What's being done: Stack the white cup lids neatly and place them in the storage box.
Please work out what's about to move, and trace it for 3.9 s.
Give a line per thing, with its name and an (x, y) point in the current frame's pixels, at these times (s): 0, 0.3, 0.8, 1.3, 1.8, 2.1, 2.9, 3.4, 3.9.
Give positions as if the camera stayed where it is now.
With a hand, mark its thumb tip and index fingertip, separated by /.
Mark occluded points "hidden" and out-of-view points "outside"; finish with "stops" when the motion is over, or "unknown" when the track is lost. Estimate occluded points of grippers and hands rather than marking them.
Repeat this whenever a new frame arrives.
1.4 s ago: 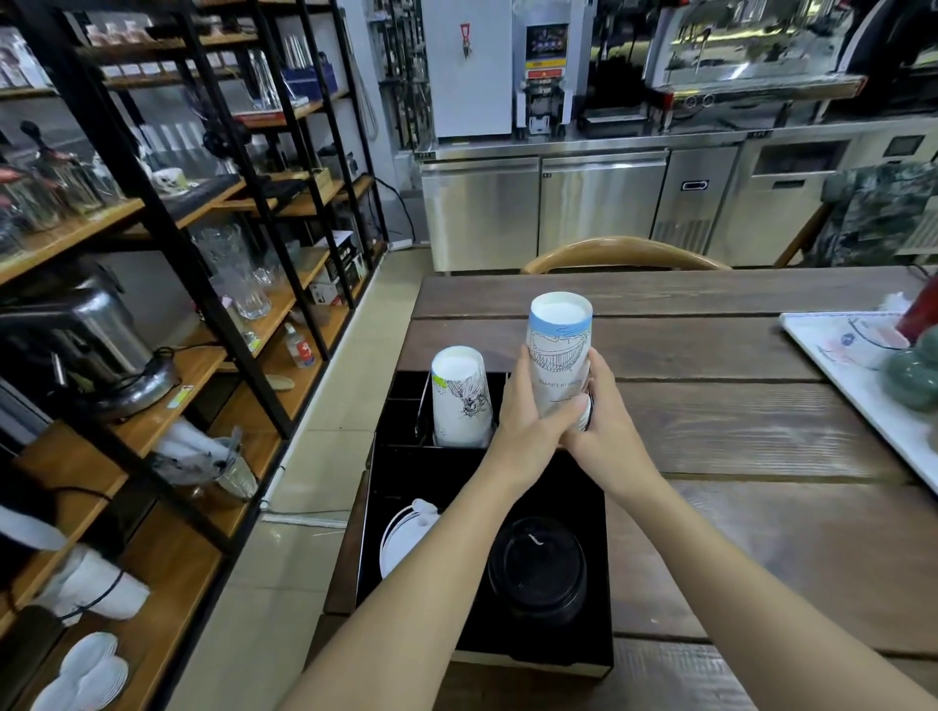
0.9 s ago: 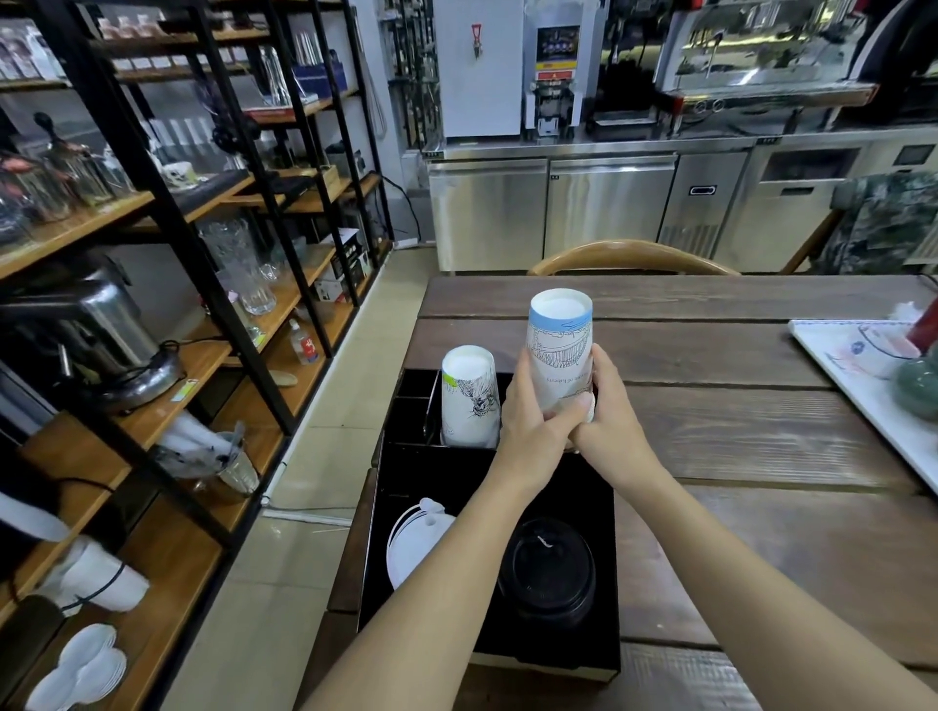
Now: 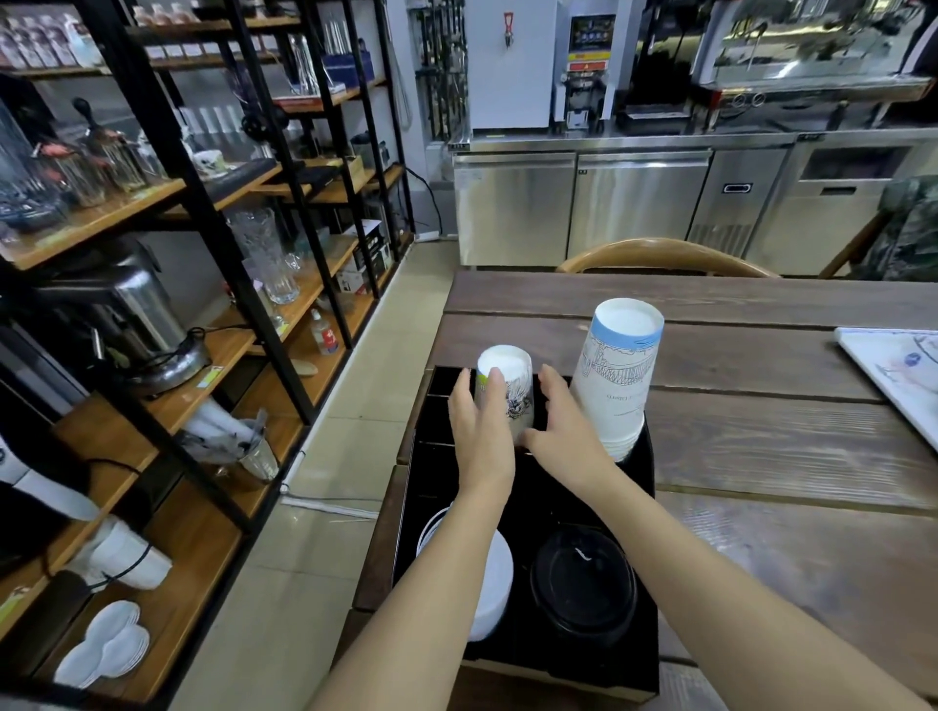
stack of black cup lids: (583, 583) (583, 583) (583, 583) (583, 583) (596, 588) (596, 586) (586, 616) stops
left hand: (498, 370)/(473, 361) (505, 365)/(500, 359) (497, 405)/(469, 383) (550, 518)/(536, 484) (574, 552)/(561, 523) (575, 546)/(566, 520) (421, 564)/(405, 535) (460, 558)/(424, 533) (445, 534)/(432, 510)
right hand: (521, 437)/(524, 374) (501, 433)/(501, 376) (527, 445)/(538, 385) (579, 509)/(575, 480) (603, 542)/(598, 535) (605, 540)/(604, 538) (481, 547)/(490, 529) (492, 556)/(502, 543) (485, 547)/(510, 545)

